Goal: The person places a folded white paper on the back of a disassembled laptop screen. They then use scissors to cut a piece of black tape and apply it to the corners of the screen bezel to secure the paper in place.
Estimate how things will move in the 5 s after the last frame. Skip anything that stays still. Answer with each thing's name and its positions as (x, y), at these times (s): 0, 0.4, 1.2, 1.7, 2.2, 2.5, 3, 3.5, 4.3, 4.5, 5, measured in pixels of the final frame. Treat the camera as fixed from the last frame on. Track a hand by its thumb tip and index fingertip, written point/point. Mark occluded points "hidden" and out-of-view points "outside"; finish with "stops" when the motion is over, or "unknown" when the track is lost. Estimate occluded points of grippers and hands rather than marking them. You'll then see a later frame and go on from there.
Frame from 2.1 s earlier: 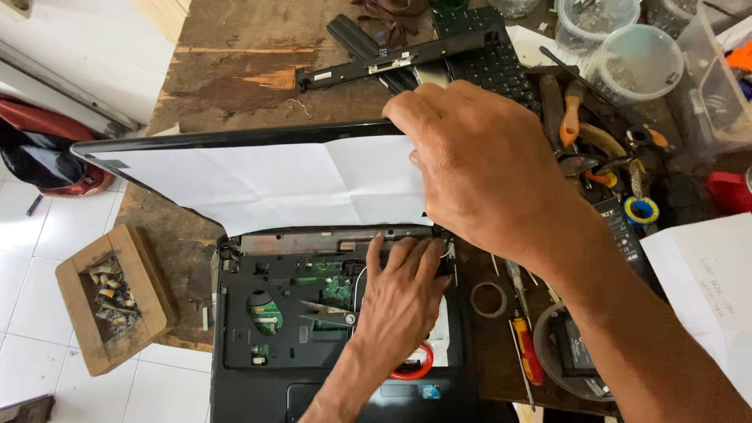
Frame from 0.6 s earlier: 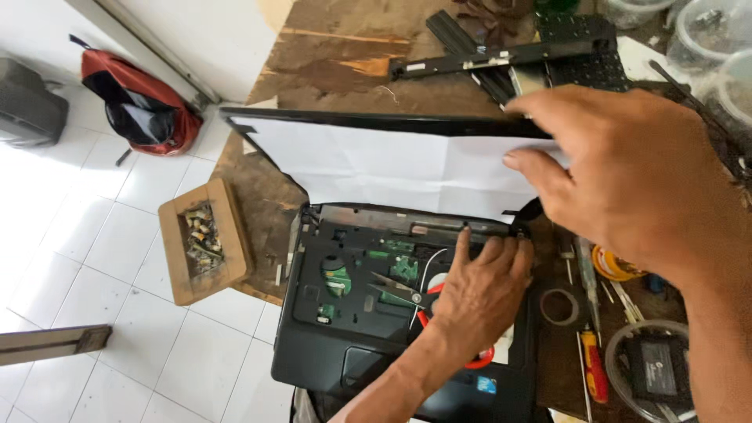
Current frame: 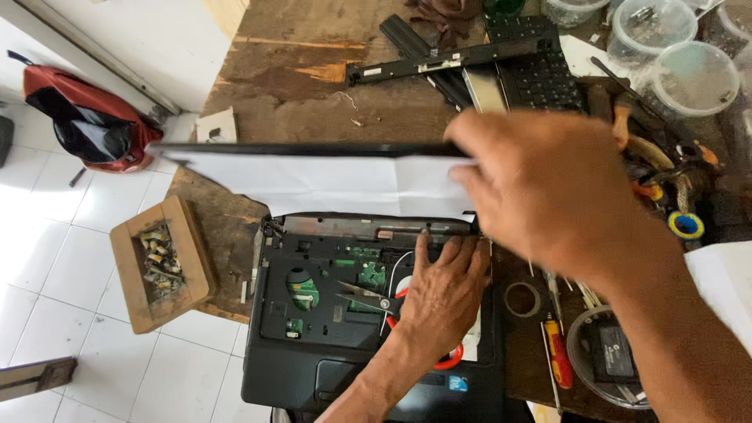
black laptop with paper-covered screen: (341, 182) (337, 198) (349, 182) (327, 216) (342, 207) (344, 192) (340, 206) (340, 193) (347, 182) (345, 182) (336, 192)
left hand: (485, 280)/(486, 249) (471, 285)/(493, 251) (479, 274)/(484, 247) (470, 288)/(484, 262) (484, 274)/(484, 254) (478, 270)/(483, 248) (482, 274)/(487, 255) (473, 277)/(483, 260) (472, 273)/(482, 244) (470, 273)/(484, 241) (459, 275)/(479, 229)
right hand: (461, 175)/(473, 157) (509, 192)/(478, 209) (454, 182)/(463, 132) (492, 213)/(489, 244) (461, 226)/(459, 167) (455, 211)/(463, 159) (444, 225)/(447, 146) (448, 200)/(463, 185) (454, 193)/(457, 136) (456, 188)/(451, 127) (450, 196)/(482, 187)

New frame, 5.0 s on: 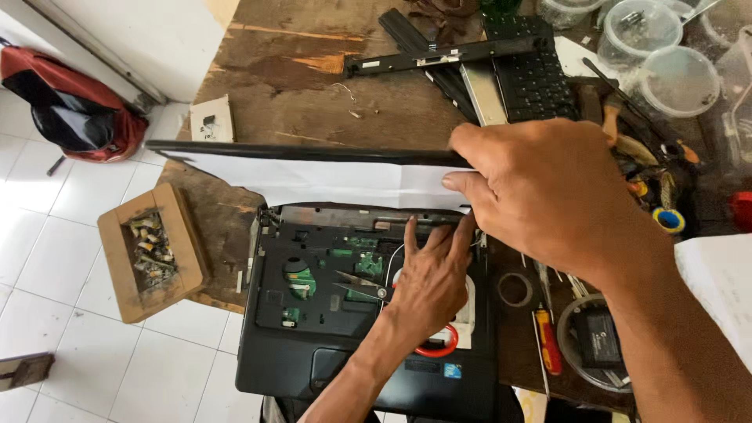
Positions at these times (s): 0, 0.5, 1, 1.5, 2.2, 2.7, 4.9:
black laptop with paper-covered screen: (341, 179) (355, 183) (372, 174) (385, 170) (397, 164) (382, 168) (393, 166)
gray laptop ribbon cable: (329, 217) (329, 217) (329, 217) (329, 217) (315, 246) (315, 216) (315, 216)
left hand: (455, 266)/(476, 221) (253, 208)/(262, 202) (264, 210)/(269, 204) (257, 211)/(259, 204) (301, 272)/(311, 231) (256, 239)/(254, 219) (293, 292)/(261, 270)
right hand: (453, 186)/(484, 176) (446, 172)/(477, 173) (462, 165)/(489, 162) (485, 164)/(503, 150) (493, 158)/(516, 146) (468, 156)/(498, 155) (484, 155)/(511, 156)

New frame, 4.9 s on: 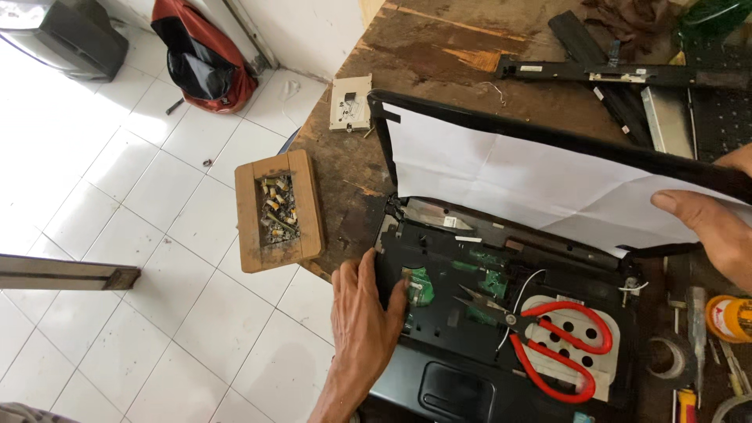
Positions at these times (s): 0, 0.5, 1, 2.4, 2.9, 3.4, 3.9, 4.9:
black laptop with paper-covered screen: (535, 182) (535, 180) (527, 182) (550, 184) (562, 181) (562, 195) (567, 202) (569, 217)
left hand: (405, 287)/(374, 256) (419, 265)/(399, 218) (429, 241)/(397, 214) (626, 338)/(623, 294) (611, 337)/(634, 278) (591, 320)/(587, 321) (630, 328)/(650, 289) (620, 323)/(652, 298)
right hand: (665, 195)/(703, 204) (668, 190)/(713, 196) (659, 193)/(705, 193) (629, 207)/(726, 213) (624, 200)/(700, 202) (640, 223)/(717, 240) (694, 261)/(706, 247) (738, 306)/outside

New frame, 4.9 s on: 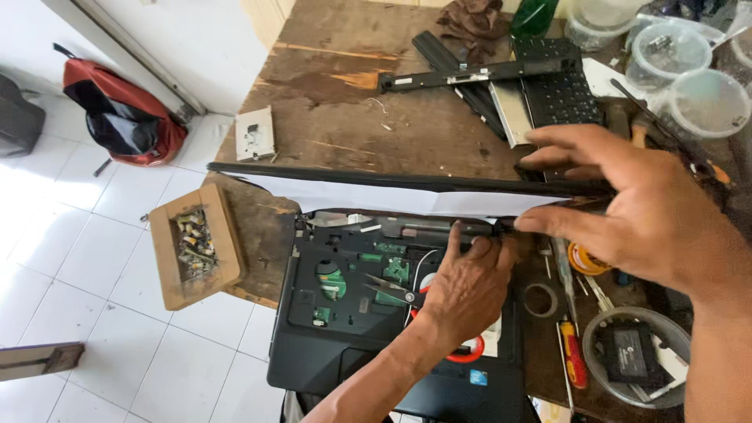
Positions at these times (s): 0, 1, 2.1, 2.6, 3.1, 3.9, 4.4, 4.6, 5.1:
round clear plastic tub holding a black adapter: (636, 356) (636, 356) (636, 356) (636, 356) (636, 356) (636, 356) (636, 356) (635, 351) (692, 358)
left hand: (499, 278)/(516, 251) (501, 271)/(518, 230) (430, 340)/(428, 288) (364, 333)/(355, 295) (317, 321)/(306, 280) (385, 253)/(392, 202) (381, 211)/(377, 155) (379, 215)/(379, 157) (386, 224)/(374, 150)
right hand: (525, 236)/(527, 142) (546, 207)/(538, 185) (549, 196)/(547, 157) (541, 211)/(533, 188) (543, 219)/(541, 167) (539, 234)/(539, 172) (680, 344)/(694, 303) (670, 337)/(668, 332) (738, 380)/(731, 359)

